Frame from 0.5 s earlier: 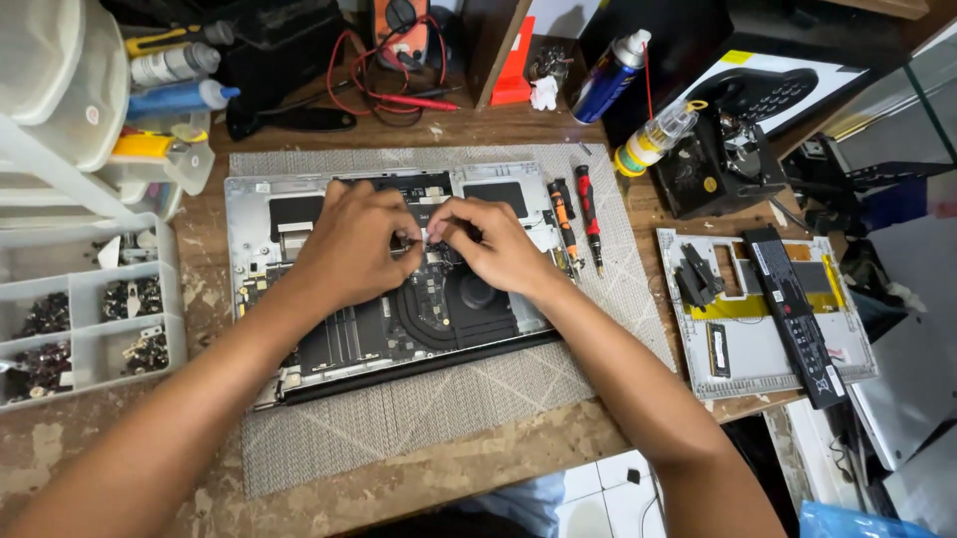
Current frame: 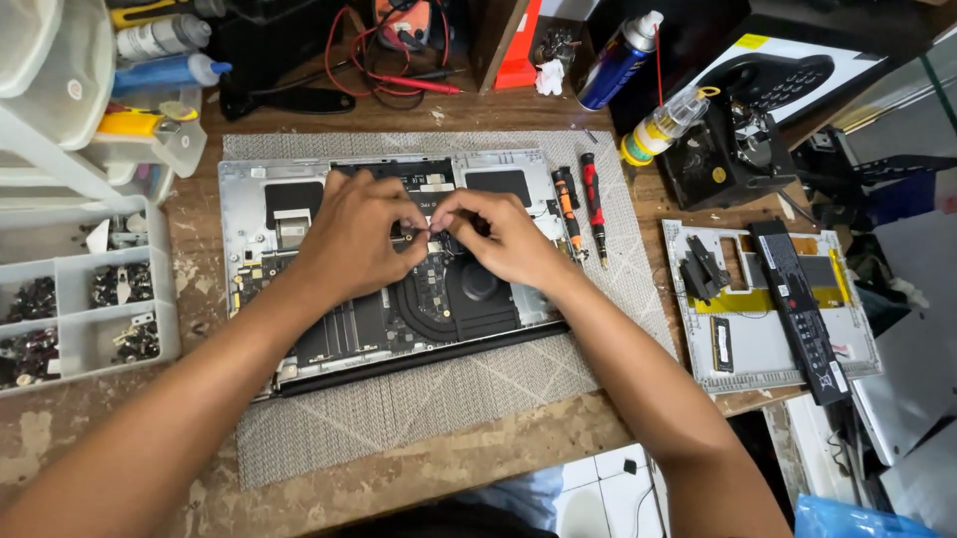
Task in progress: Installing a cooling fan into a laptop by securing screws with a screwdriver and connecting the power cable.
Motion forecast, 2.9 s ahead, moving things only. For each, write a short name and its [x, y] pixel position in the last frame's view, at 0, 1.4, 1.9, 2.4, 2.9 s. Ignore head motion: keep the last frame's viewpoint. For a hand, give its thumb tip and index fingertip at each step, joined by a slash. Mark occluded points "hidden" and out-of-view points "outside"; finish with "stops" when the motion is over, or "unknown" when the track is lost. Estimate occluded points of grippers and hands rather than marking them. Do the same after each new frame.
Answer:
right hand: [444, 217]/[430, 223] [448, 244]/[435, 233] [448, 242]/[436, 234] [448, 244]/[443, 233] [443, 259]/[433, 246]

